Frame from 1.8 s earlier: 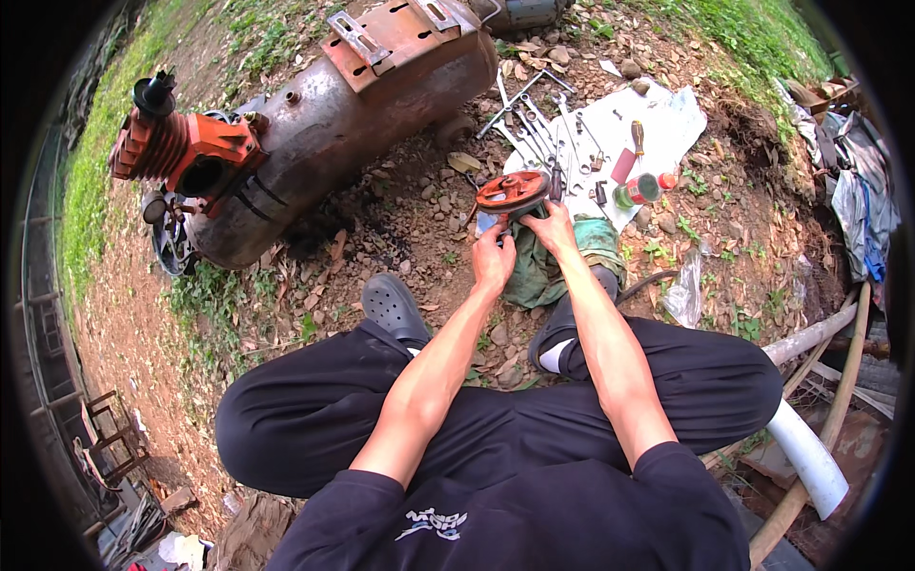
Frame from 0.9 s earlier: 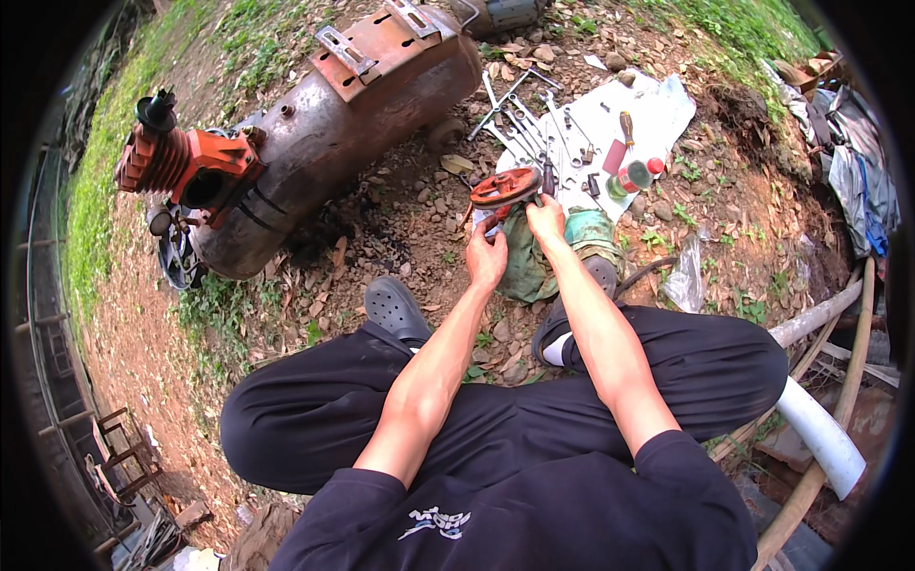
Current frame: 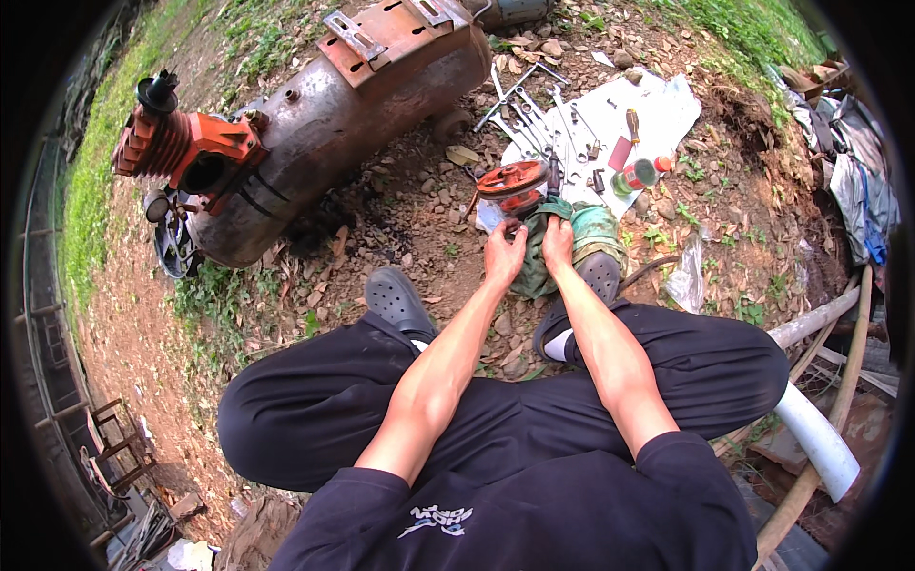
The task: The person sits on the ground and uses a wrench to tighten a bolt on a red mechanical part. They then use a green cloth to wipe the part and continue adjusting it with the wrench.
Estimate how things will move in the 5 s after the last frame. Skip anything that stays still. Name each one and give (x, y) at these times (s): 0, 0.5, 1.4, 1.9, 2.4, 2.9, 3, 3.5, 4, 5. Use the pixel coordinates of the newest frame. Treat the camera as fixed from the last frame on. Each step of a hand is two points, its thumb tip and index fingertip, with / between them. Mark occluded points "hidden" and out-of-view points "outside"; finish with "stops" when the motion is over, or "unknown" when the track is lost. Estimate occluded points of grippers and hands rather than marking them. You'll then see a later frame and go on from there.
left hand: (523, 228)/(514, 221) (518, 230)/(506, 220) (513, 225)/(501, 213) (490, 210)/(474, 193) (485, 202)/(465, 187) (511, 206)/(498, 198) (516, 205)/(500, 199) (521, 204)/(505, 192) (518, 207)/(497, 193) (509, 206)/(492, 195)
right hand: (550, 209)/(551, 214) (518, 214)/(553, 194) (555, 199)/(554, 196) (508, 217)/(539, 184) (524, 194)/(527, 185) (529, 199)/(537, 187) (532, 199)/(540, 187) (541, 193)/(545, 192) (540, 195)/(540, 195) (554, 238)/(562, 240)

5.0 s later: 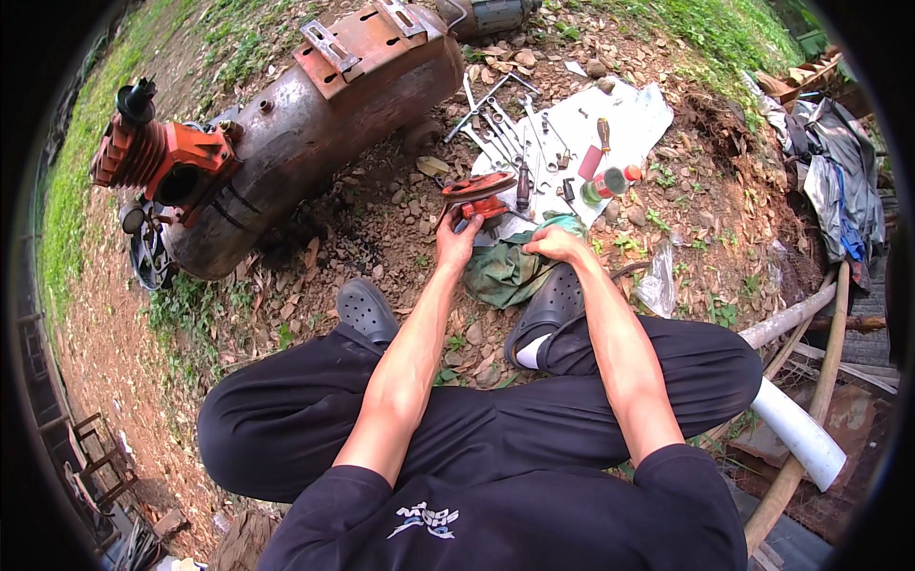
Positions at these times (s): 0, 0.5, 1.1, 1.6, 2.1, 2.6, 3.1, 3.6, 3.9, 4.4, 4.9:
slim metal wrench: hidden hidden (558, 180) (551, 214) (540, 219) (553, 217) (533, 222) (533, 222) (542, 218) (567, 216) (547, 212)
right hand: (525, 248)/(534, 250) (544, 204)/(549, 205) (535, 199)/(540, 195) (533, 209)/(533, 207) (514, 213)/(514, 208) (534, 211)/(535, 206) (512, 211)/(513, 207) (512, 216)/(512, 211) (520, 213)/(518, 210) (537, 208)/(537, 205) (525, 207)/(524, 204)

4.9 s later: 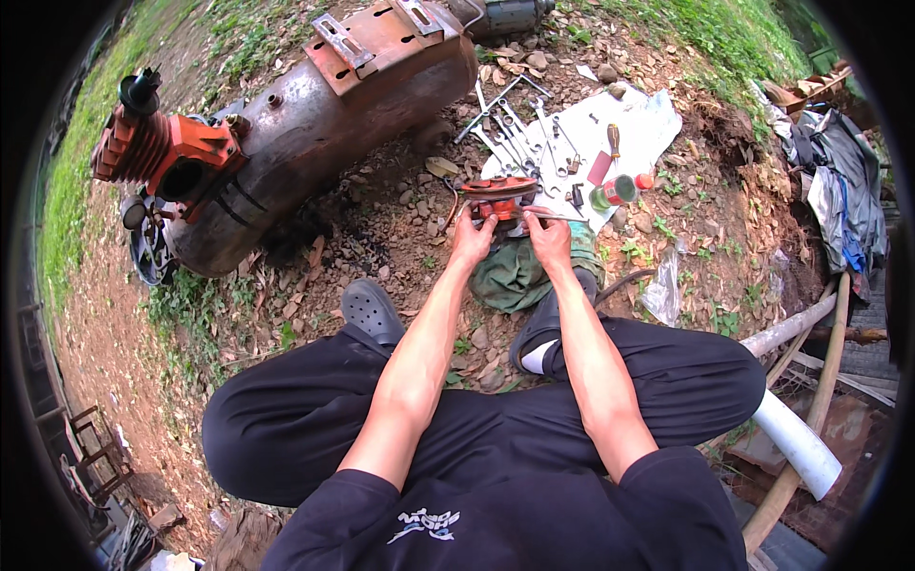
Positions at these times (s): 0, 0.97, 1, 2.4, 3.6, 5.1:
slim metal wrench: (553, 216) (567, 219) (563, 219) (546, 215) (544, 213) (534, 212)
left hand: (493, 215)/(475, 202) (496, 215)/(477, 202) (495, 215)/(476, 202) (487, 207)/(478, 206) (482, 210)/(479, 205) (467, 208)/(479, 205)
right hand: (531, 210)/(530, 206) (543, 214)/(543, 210) (539, 214)/(537, 210) (518, 213)/(517, 210) (518, 205)/(524, 203) (508, 207)/(509, 206)

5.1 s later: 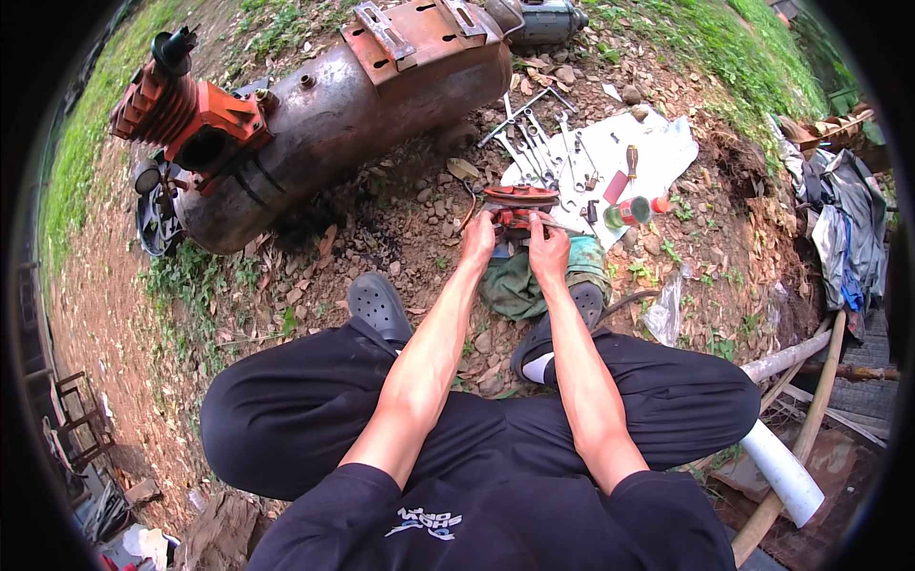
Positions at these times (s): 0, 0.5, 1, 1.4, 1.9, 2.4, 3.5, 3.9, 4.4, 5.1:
slim metal wrench: (552, 224) (533, 230) (540, 230) (542, 222) (544, 218) (530, 234) (566, 229) (568, 225) (589, 234) (578, 227)
left hand: (484, 212)/(495, 211) (484, 211)/(495, 212) (487, 211)/(499, 213) (485, 212)/(496, 214) (485, 212)/(496, 213) (488, 213)/(496, 214) (518, 228)/(497, 211) stops
right hand: (527, 216)/(528, 215) (518, 221)/(519, 215) (521, 221)/(520, 214) (524, 219)/(523, 212) (521, 219)/(520, 214) (512, 230)/(513, 223) (546, 219)/(545, 217) (545, 218)/(545, 217) (573, 218)/(569, 219) (559, 217)/(558, 217)

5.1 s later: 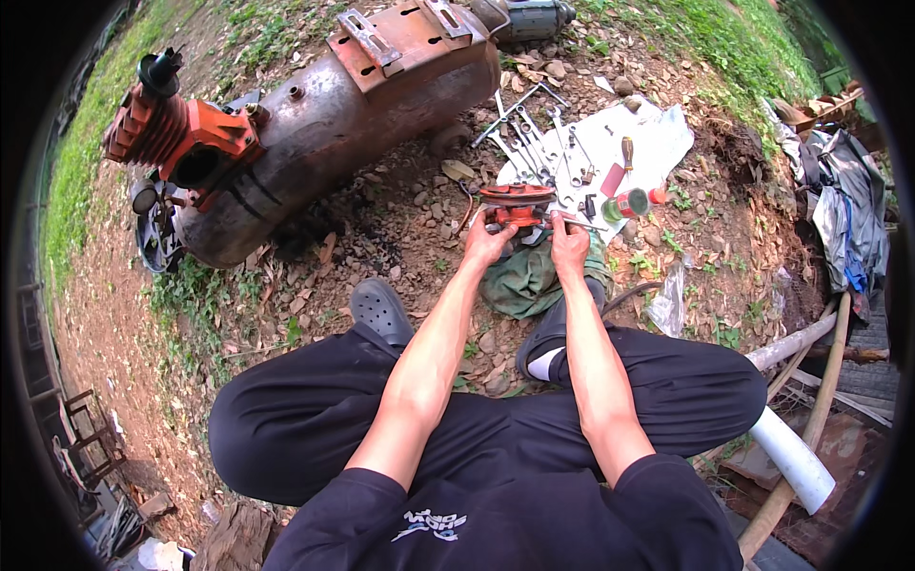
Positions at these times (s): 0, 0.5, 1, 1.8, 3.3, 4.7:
left hand: (516, 226)/(493, 211) (514, 226)/(490, 211) (521, 229)/(488, 213) (525, 229)/(483, 211) (521, 230)/(492, 213) (494, 221)/(499, 223)

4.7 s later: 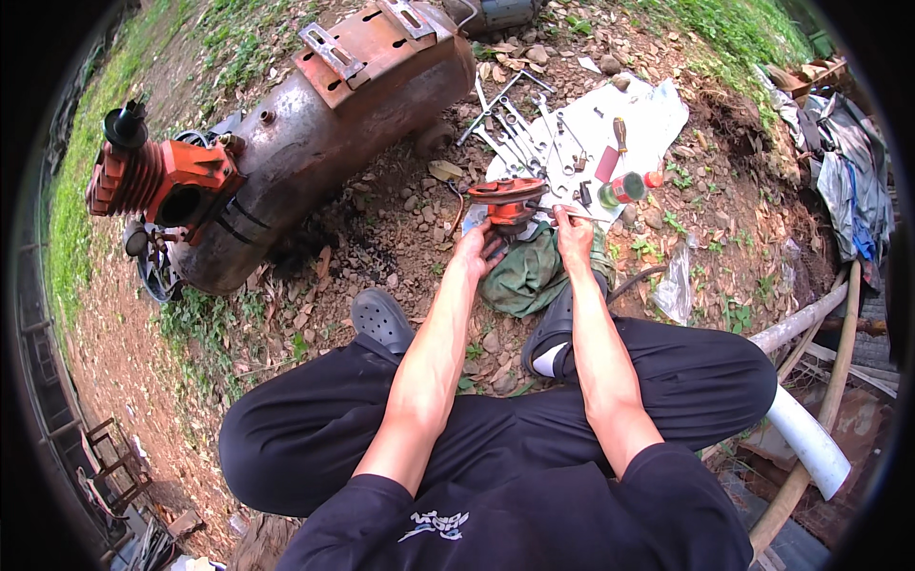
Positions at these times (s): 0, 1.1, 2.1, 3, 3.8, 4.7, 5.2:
slim metal wrench: (575, 216) (553, 217) (572, 208) (583, 206) (580, 210) (593, 216) (595, 214)
left hand: (488, 218)/(495, 220) (491, 217)/(493, 212) (508, 220)/(486, 218) (516, 222)/(493, 221) (505, 224)/(498, 222) (507, 220)/(494, 224) (494, 219)/(490, 222)
right hand: (555, 206)/(551, 207) (529, 211)/(530, 213) (549, 202)/(549, 202) (555, 202)/(555, 205) (560, 203)/(558, 207) (566, 207)/(563, 210) (575, 206)/(569, 211)

